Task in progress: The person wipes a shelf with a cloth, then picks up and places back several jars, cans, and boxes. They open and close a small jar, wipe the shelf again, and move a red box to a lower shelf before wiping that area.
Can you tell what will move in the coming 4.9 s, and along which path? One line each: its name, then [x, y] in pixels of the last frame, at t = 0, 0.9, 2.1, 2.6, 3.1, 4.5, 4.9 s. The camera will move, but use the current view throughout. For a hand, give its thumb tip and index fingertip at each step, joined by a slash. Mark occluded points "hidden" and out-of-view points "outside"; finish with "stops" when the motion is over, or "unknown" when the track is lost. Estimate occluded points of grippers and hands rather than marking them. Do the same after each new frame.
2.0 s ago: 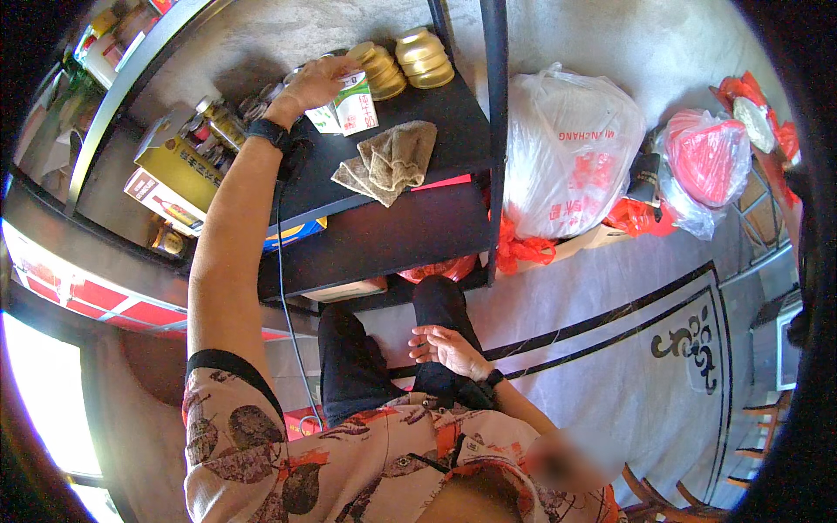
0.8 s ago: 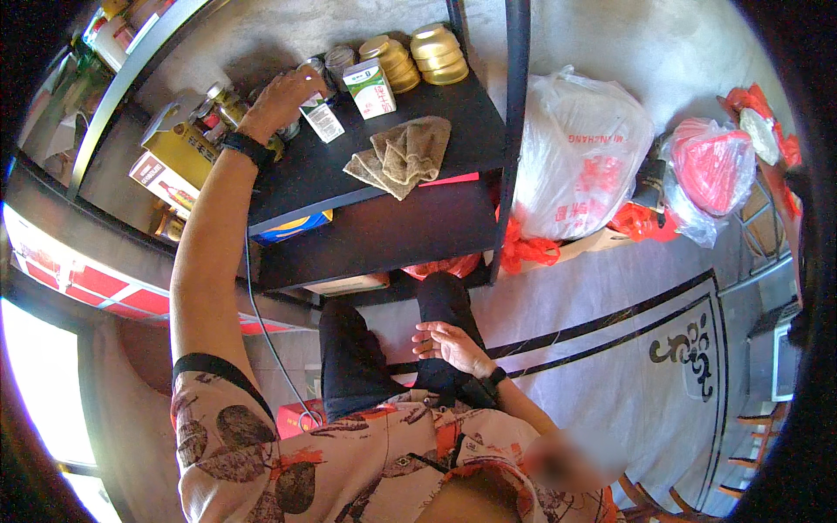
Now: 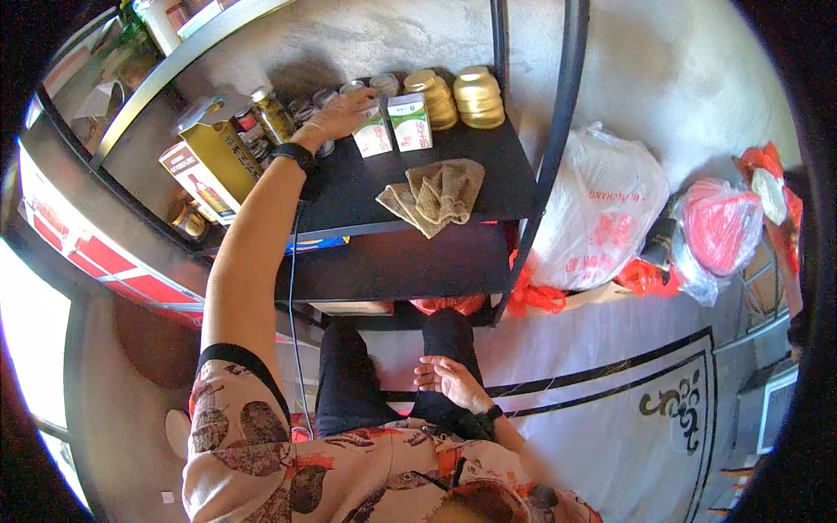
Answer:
brown cleaning cloth: [434, 194] [417, 191] [423, 193] [371, 203] [198, 231] [398, 186] [454, 147]
gold and white Guobinjiu liquor box: [212, 163] [212, 163] [212, 163] [212, 163] [212, 163] [427, 128] [481, 94]
left hand: [364, 115]/[373, 97] [414, 200]/[420, 190] [456, 198]/[455, 187] [405, 203]/[403, 188] [199, 233]/[187, 229] [405, 211]/[389, 182] [460, 173]/[441, 142]
right hand: [439, 365]/[423, 361] [439, 364]/[422, 360] [435, 363]/[421, 359] [431, 367]/[424, 361] [336, 304]/[328, 279] [432, 219]/[475, 181] [485, 167]/[505, 142]

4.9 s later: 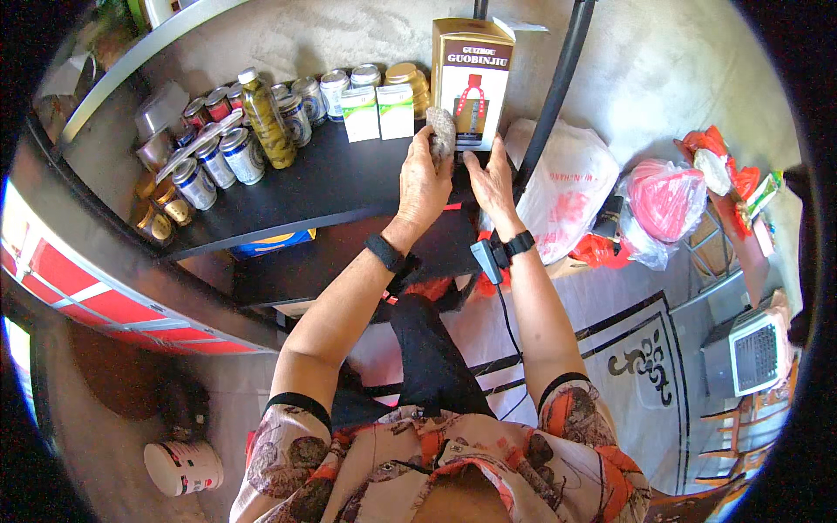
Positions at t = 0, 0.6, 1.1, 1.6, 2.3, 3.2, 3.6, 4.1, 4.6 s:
brown cleaning cloth: [441, 133] [422, 155] [299, 176] [310, 158] [331, 150] [251, 197] [193, 229] [193, 229] [141, 200]
left hand: [446, 158]/[428, 129] [401, 188]/[399, 152] [287, 206]/[282, 181] [319, 155]/[314, 151] [334, 165]/[333, 161] [248, 219]/[254, 197] [191, 248]/[191, 228] [195, 247]/[197, 230] [145, 228]/[134, 202]
right hand: [466, 152]/[483, 130] [467, 171]/[497, 144] [402, 315]/[393, 295] [409, 353]/[402, 351] stops

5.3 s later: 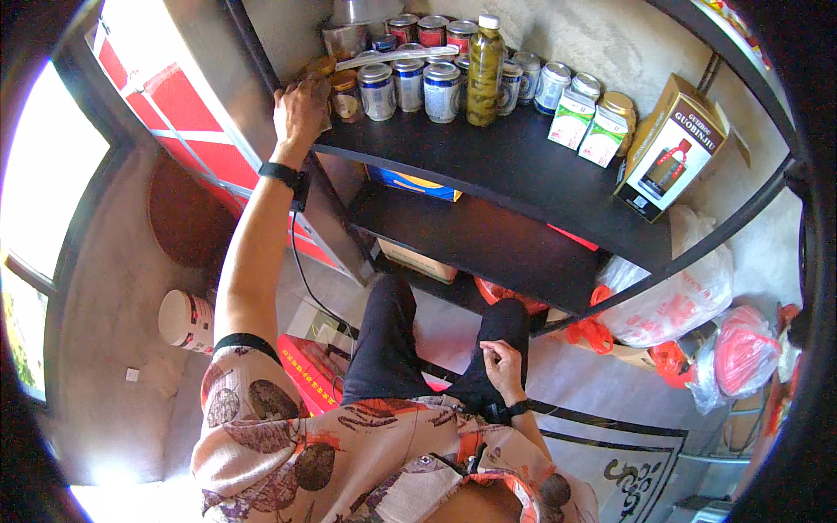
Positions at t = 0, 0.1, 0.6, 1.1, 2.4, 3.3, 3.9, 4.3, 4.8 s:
brown cleaning cloth: [318, 102] [319, 104] [334, 120] [341, 104] [491, 144] stops
small clear jar of brown slices: [345, 98] [345, 98] [345, 98] [345, 98] [345, 98] [345, 98] [345, 108] [343, 129] [483, 348]
gold jar lid: [343, 80] [343, 80] [343, 80] [343, 80] [343, 80] [343, 80] [340, 91] [345, 124] [474, 336]
left hand: [318, 93]/[315, 81] [311, 97]/[308, 78] [338, 100]/[346, 70] [332, 99]/[339, 72] [319, 96]/[309, 81] [344, 100]/[342, 78] [348, 99]/[337, 68] [361, 137]/[341, 100] [479, 374]/[488, 317]
right hand: [486, 349]/[483, 344] [485, 349]/[482, 344] [485, 348]/[482, 343] [484, 348]/[482, 343] [481, 345]/[478, 340] [483, 345]/[480, 341] [482, 345]/[480, 340] [481, 339]/[478, 332] [503, 319]/[467, 319]

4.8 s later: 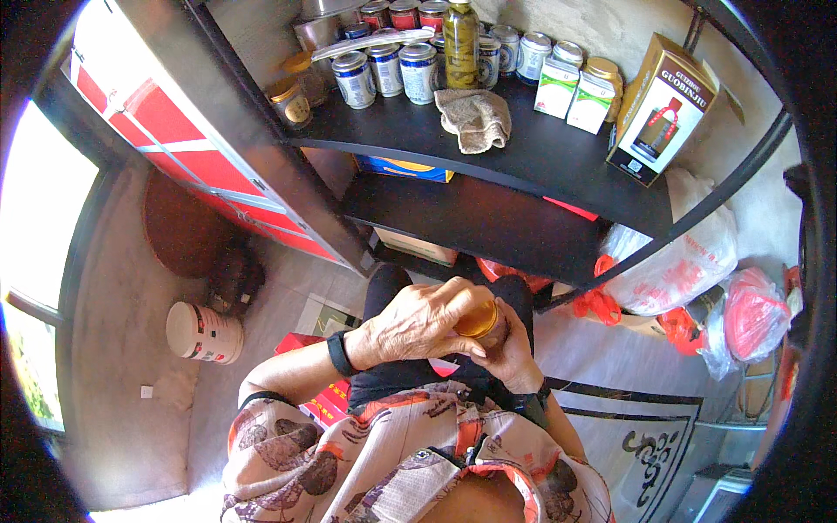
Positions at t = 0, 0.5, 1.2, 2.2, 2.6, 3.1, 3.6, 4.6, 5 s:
small clear jar of brown slices: [487, 328] [507, 336] [508, 314] [521, 310] [533, 322] [547, 331] [537, 337] [519, 332] [498, 335]
gold jar lid: [476, 316] [505, 321] [495, 300] hidden hidden hidden hidden hidden hidden
left hand: [484, 356]/[488, 296] [511, 346]/[524, 323] [505, 293]/[504, 286] [530, 283]/[530, 267] [565, 176]/[566, 153] [551, 157]/[558, 136] [551, 148]/[555, 134] [452, 309]/[449, 309] [453, 311]/[451, 310]
right hand: [505, 298]/[468, 300] [526, 307]/[503, 318] [525, 310]/[515, 299] [545, 317]/[526, 287] [560, 336]/[529, 293] [578, 349]/[551, 296] [574, 348]/[537, 294] [541, 340]/[503, 306] [531, 341]/[495, 307]

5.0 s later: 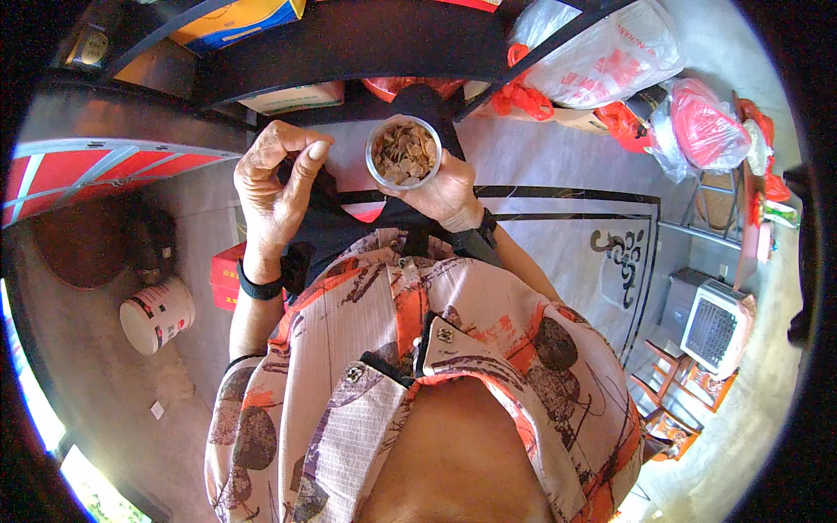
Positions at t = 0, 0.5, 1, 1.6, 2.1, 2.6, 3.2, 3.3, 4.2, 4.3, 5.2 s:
small clear jar of brown slices: [404, 154] [413, 154] [403, 171] [406, 177] [405, 176] [401, 170] [401, 171] [401, 171] [403, 168] [405, 166] [422, 165]
left hand: [326, 146]/[323, 145] [354, 157]/[355, 149] [376, 186]/[389, 170] [368, 193]/[374, 189] [374, 197]/[378, 189] [364, 183]/[363, 178] [364, 181]/[369, 167] [365, 181]/[375, 161] [360, 175]/[364, 167] [369, 168]/[368, 160] outside
right hand: [449, 149]/[389, 123] [458, 152]/[401, 117] [436, 176]/[395, 127] [431, 182]/[396, 135] [427, 180]/[392, 138] [432, 175]/[402, 129] [431, 173]/[395, 134] [430, 172]/[396, 133] [428, 168]/[401, 134] [433, 165]/[402, 131] [469, 167]/[432, 127]

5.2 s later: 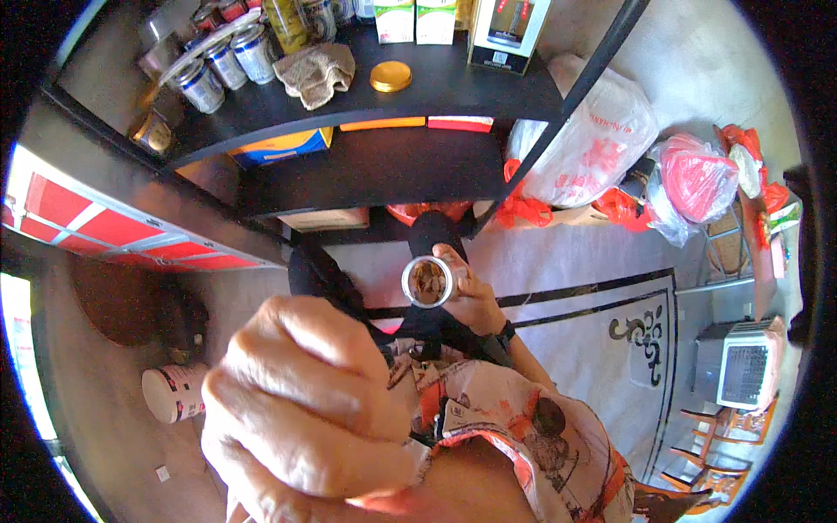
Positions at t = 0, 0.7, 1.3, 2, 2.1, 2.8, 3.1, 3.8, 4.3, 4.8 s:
small clear jar of brown slices: [429, 281] [462, 222] [455, 222] [441, 269] [446, 276] [423, 284] [414, 297] [422, 277] [424, 273] [417, 277]
gold jar lid: [390, 77] [396, 75] [424, 210] [419, 255] [426, 270] [402, 278] [388, 292] [408, 272] [410, 271] [403, 275]
left hand: outside/[393, 499] [419, 82]/[414, 59] [440, 237]/[441, 177] [446, 254]/[456, 224] [447, 277]/[470, 245] [426, 273]/[440, 255] [423, 293]/[438, 282] [156, 104]/[162, 73] [165, 111]/[153, 88] [164, 108]/[154, 88]
right hand: [466, 280]/[437, 249] [498, 230]/[468, 203] [451, 241]/[463, 199] [433, 247]/[422, 224] [437, 247]/[417, 236] [395, 272]/[393, 236] [389, 272]/[378, 247] [423, 241]/[405, 256] [427, 242]/[410, 256] [421, 246]/[406, 259]

